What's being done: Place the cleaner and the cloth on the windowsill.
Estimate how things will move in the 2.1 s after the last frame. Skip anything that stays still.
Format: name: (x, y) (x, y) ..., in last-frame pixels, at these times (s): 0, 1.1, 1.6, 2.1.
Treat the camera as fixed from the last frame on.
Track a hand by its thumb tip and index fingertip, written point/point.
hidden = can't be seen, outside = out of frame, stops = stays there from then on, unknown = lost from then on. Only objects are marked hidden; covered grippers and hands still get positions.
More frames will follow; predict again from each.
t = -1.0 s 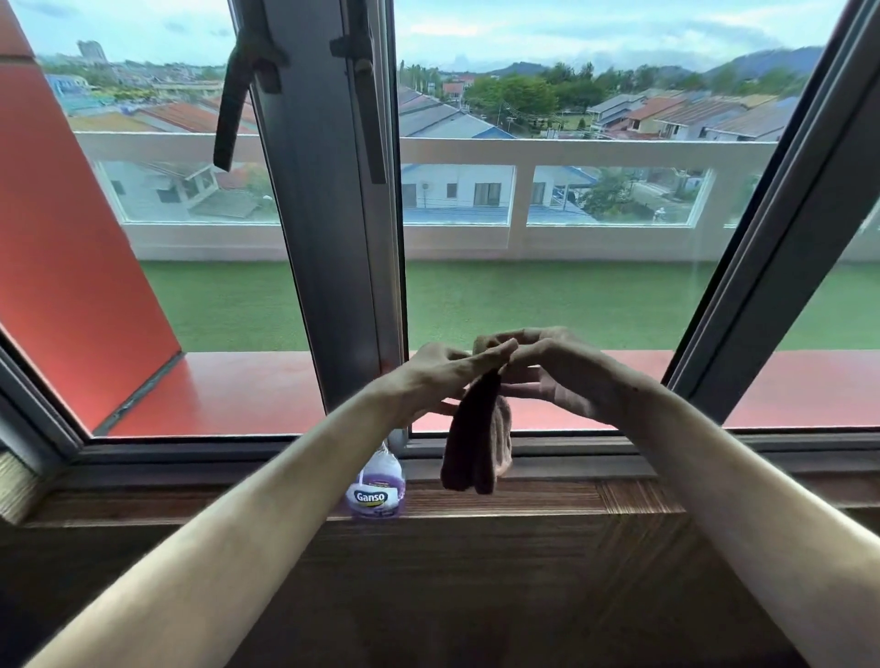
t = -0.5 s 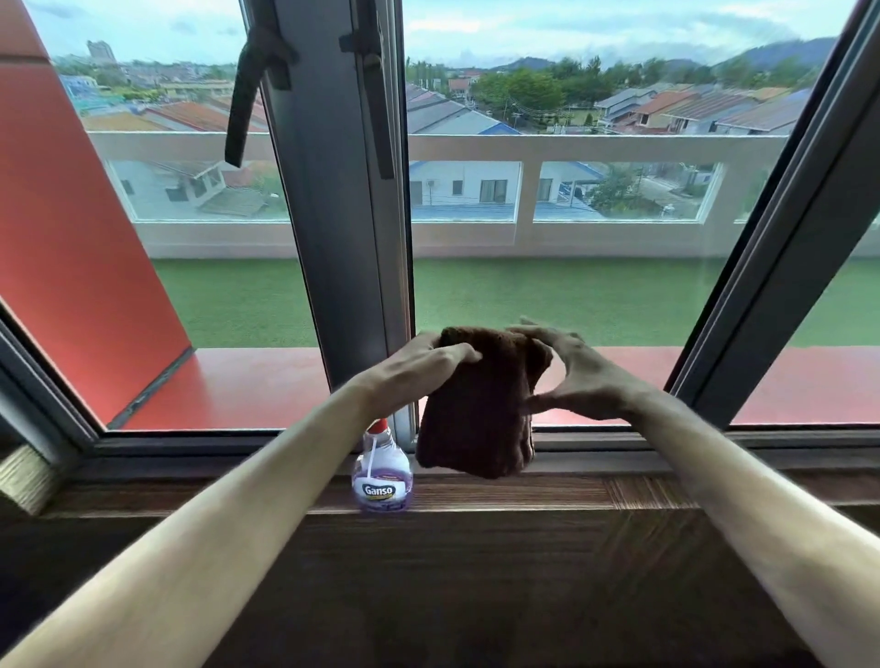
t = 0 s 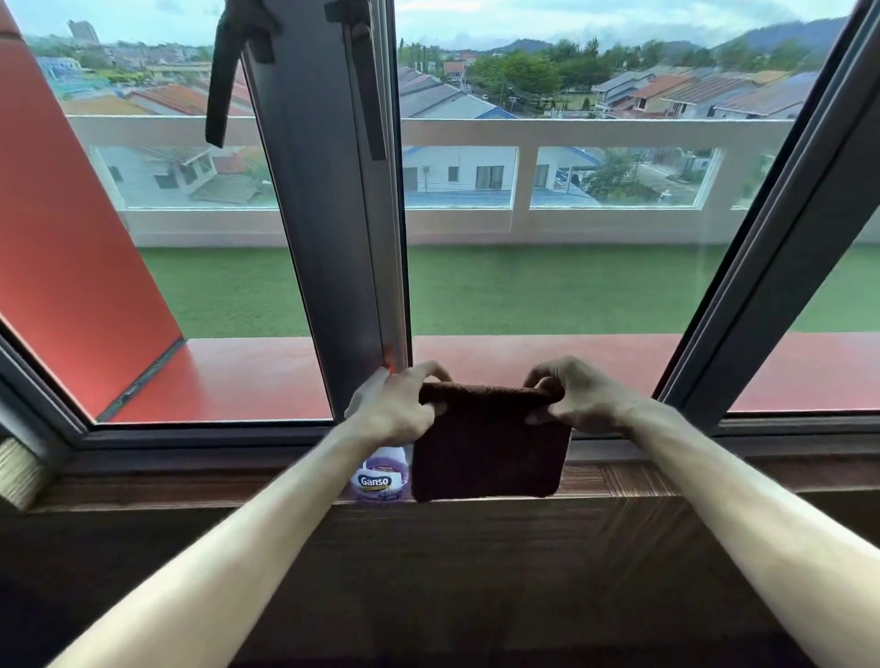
dark brown cloth: (491, 442) (471, 472) stops
left hand: (439, 403)/(452, 382) (454, 486)/(456, 453) (466, 499)/(458, 446) (470, 495)/(447, 453)
right hand: (536, 418)/(521, 386) (482, 477)/(479, 456) (483, 484)/(474, 451) (495, 501)/(487, 460)

